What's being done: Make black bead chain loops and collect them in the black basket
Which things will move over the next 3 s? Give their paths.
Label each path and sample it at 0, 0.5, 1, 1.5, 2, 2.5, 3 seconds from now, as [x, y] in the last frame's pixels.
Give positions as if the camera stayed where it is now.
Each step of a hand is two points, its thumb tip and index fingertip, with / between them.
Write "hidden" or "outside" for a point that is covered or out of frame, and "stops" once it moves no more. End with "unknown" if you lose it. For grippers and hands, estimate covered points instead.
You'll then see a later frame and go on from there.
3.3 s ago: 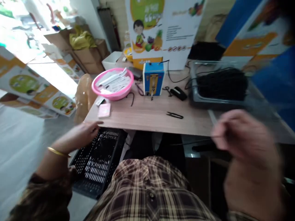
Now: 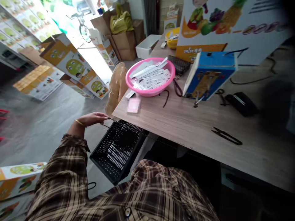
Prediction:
black bead chain length: [152, 133] [148, 131] [185, 148] [204, 139] [200, 138] [254, 130] outside
long black bead chain strand: [107, 126] [108, 123] [133, 123] [169, 131] [161, 132] [163, 127] [187, 121]
left hand: [108, 119]/[109, 119] [112, 114]/[113, 115] [142, 116]/[144, 115] [195, 109]/[196, 109] [195, 102]/[195, 102] [186, 105]/[183, 105] [193, 119]/[189, 111]

